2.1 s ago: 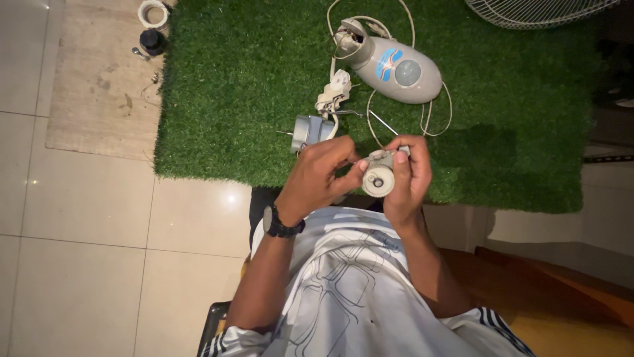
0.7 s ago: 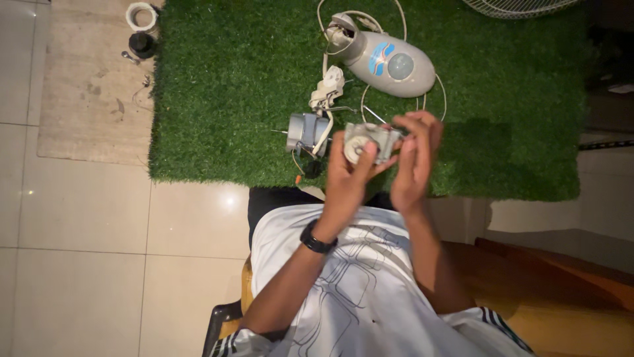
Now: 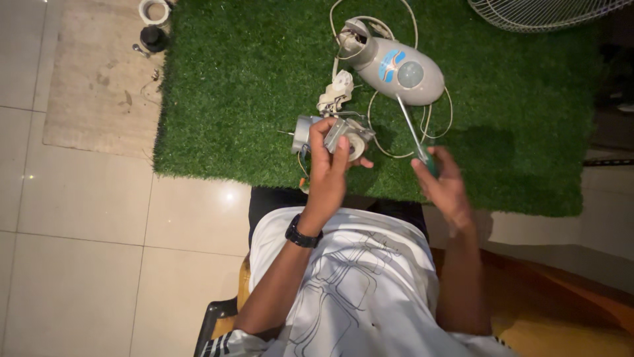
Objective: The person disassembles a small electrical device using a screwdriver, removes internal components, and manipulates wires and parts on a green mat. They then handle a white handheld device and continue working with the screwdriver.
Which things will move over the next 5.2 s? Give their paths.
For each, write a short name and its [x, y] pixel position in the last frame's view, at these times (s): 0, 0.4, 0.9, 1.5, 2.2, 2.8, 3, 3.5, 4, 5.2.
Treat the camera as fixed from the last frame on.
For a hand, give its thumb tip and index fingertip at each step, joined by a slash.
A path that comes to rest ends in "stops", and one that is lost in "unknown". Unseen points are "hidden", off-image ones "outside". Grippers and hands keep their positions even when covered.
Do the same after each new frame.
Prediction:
grey metal gearbox plate with round gear: [345, 139] [335, 138] [327, 136] [319, 133] [317, 137] [318, 137] [351, 160] [321, 145] [334, 157] [358, 180]
white plastic gearbox housing: [361, 132] [349, 131] [344, 132] [328, 127] [326, 127] [327, 130] [362, 158] [339, 140] [352, 172] [375, 196]
green-handled screwdriver: [418, 142] [399, 185] [384, 184] [357, 190] [364, 180] [356, 183] [365, 154] [416, 143] [393, 133] [393, 133]
left hand: [344, 138]/[341, 122] [336, 136]/[339, 121] [328, 133]/[333, 127] [304, 130]/[311, 129] [308, 128]/[312, 129] [311, 131]/[312, 132] [343, 145]/[345, 147] [324, 136]/[319, 130] [336, 144]/[336, 138] [372, 172]/[360, 162]
right hand: [415, 165]/[419, 155] [412, 206]/[403, 202] [400, 209]/[395, 207] [370, 208]/[368, 206] [381, 199]/[378, 198] [369, 203]/[366, 198] [378, 176]/[373, 171] [415, 155]/[426, 145] [388, 159]/[379, 143] [373, 181]/[364, 182]

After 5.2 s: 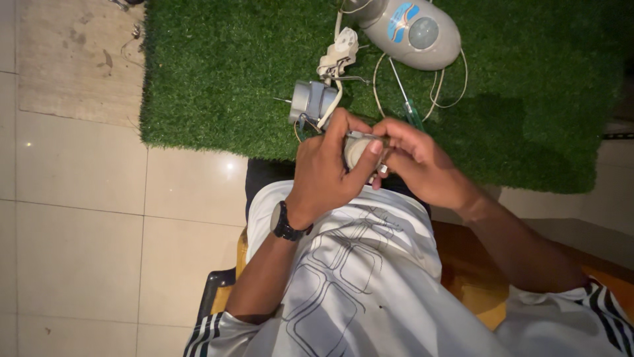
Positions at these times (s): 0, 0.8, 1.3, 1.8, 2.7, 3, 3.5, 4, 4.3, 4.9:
grey metal gearbox plate with round gear: [361, 151] [363, 130] [371, 131] [372, 134] [366, 138] [367, 140] [341, 134] [356, 143] [337, 131] [341, 129]
white plastic gearbox housing: [379, 169] [380, 146] [380, 152] [381, 157] [375, 160] [372, 164] [352, 157] [361, 164] [349, 151] [351, 146]
left hand: [378, 143]/[363, 131] [366, 123]/[362, 110] [366, 114]/[377, 113] [365, 116]/[379, 115] [351, 122]/[366, 118] [354, 121]/[367, 121] [317, 114]/[355, 118] [339, 116]/[379, 122] [311, 107]/[354, 119] [321, 113]/[346, 112]
right hand: [377, 152]/[367, 152] [381, 137]/[371, 123] [384, 133]/[379, 132] [390, 140]/[379, 133] [369, 170]/[374, 125] [375, 169]/[375, 135] [366, 165]/[363, 134] [374, 161]/[366, 147] [408, 125]/[414, 124] [426, 131]/[419, 131]

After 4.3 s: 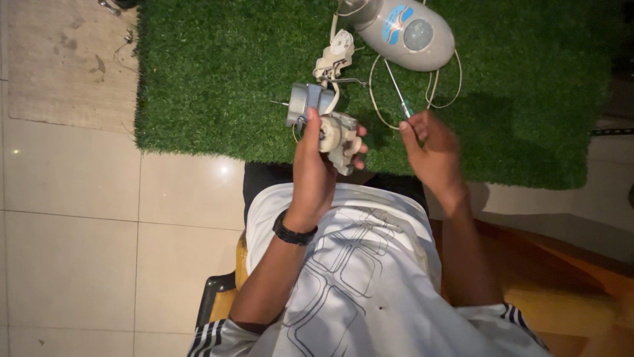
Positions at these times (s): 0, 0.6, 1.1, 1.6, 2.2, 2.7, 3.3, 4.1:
grey metal gearbox plate with round gear: [334, 134] [337, 132] [319, 124] [325, 130] [328, 112] [417, 117] [448, 107] [445, 109]
white plastic gearbox housing: [346, 154] [348, 149] [331, 139] [334, 143] [343, 128] [403, 121] [441, 126] [448, 125]
green-handled screwdriver: [404, 105] [408, 107] [415, 156] [396, 167] [410, 167] [476, 163] outside outside
left hand: [308, 111]/[351, 122] [318, 116]/[342, 115] [298, 108]/[323, 109] [312, 109]/[339, 118] [337, 108]/[338, 96] [425, 129]/[426, 87] [447, 104]/[460, 79] [447, 111]/[463, 79]
right hand: [403, 127]/[409, 126] [421, 132]/[414, 133] [422, 180]/[421, 168] [407, 189]/[406, 176] [413, 184]/[411, 173] [465, 182]/[480, 172] outside/[629, 163] outside

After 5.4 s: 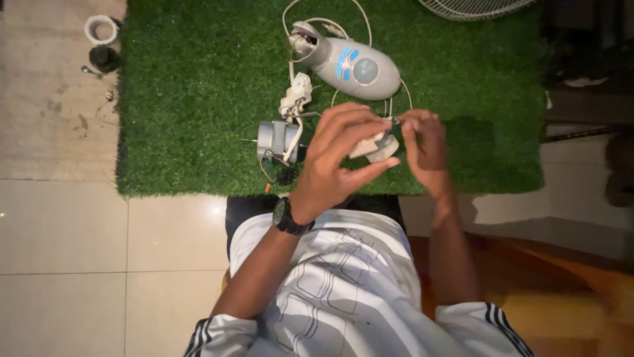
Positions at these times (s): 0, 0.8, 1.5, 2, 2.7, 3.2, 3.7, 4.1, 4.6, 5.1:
grey metal gearbox plate with round gear: [380, 148] [382, 156] [378, 183] [394, 210] [374, 214] [376, 249] [354, 210] [356, 189] [373, 163] [359, 137]
white plastic gearbox housing: [366, 145] [363, 156] [354, 183] [372, 213] [349, 220] [350, 244] [346, 191] [357, 164] [366, 135] [357, 109]
left hand: [394, 165]/[386, 124] [362, 183]/[371, 130] [352, 207]/[353, 173] [363, 222]/[351, 194] [360, 270]/[339, 215] [362, 293]/[351, 233] [333, 211]/[359, 171] [402, 249]/[354, 146] [384, 203]/[343, 145] [367, 156]/[322, 103]
right hand: [404, 121]/[399, 121] [374, 166]/[369, 130] [355, 206]/[357, 154] [365, 232]/[366, 168] [370, 239]/[355, 184] [391, 230]/[372, 215] [382, 213]/[387, 187] [388, 197]/[377, 138] [402, 178]/[404, 144] [377, 160]/[383, 124]

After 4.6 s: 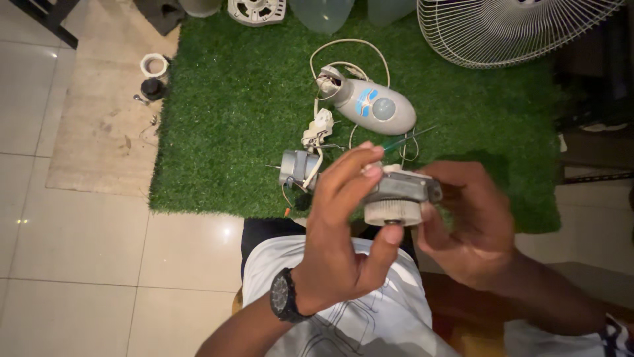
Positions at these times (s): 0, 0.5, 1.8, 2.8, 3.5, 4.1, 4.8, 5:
grey metal gearbox plate with round gear: [398, 195] [391, 172] [372, 158] [379, 171] [372, 192] [364, 200] [305, 169] [250, 158]
white plastic gearbox housing: [392, 171] [385, 147] [378, 139] [385, 155] [374, 179] [372, 193] [399, 151] [393, 154]
left hand: [408, 233]/[374, 178] [395, 189]/[354, 140] [407, 173]/[365, 122] [399, 187]/[363, 167] [392, 211]/[358, 190] [378, 224]/[352, 204] [323, 189]/[321, 175] [296, 176]/[296, 169]
right hand: [424, 211]/[426, 180] [400, 193]/[407, 161] [391, 173]/[401, 149] [386, 181]/[396, 156] [384, 208]/[391, 179] [388, 227]/[387, 193] [424, 153]/[416, 141] [418, 152]/[406, 143]

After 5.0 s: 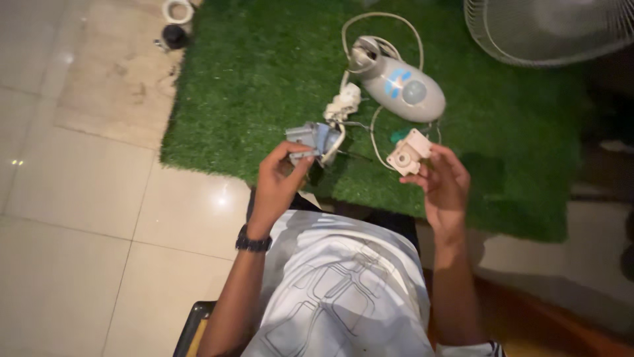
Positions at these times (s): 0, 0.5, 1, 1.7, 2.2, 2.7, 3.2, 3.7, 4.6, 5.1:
grey metal gearbox plate with round gear: [302, 145] [246, 55] outside outside outside [190, 52] [236, 46] stops
white plastic gearbox housing: [409, 153] [398, 161] [363, 124] hidden hidden [239, 6] stops
grey fan neck housing with blue label: [401, 87] [401, 87] [401, 87] [401, 87] [401, 87] [401, 87] [401, 87] [401, 87] [407, 81] [409, 69]
grey electric motor with shaft: [323, 140] [323, 140] [323, 140] [323, 140] [323, 140] [323, 140] [323, 140] [338, 142] [336, 148] [340, 147]
white plastic pivot bracket: [343, 103] [343, 103] [343, 103] [343, 103] [343, 103] [343, 103] [343, 103] [358, 98] stops
left hand: [310, 162]/[310, 154] [268, 77]/[252, 45] [240, 44]/[223, 21] [226, 31]/[204, 11] [228, 41]/[208, 22] [232, 82]/[209, 56] [338, 109]/[334, 103] [356, 115]/[338, 113] [343, 118]/[337, 102] [363, 128]/[340, 112]
right hand: [438, 154]/[426, 144] [423, 164]/[414, 156] [389, 125]/[379, 118] unknown

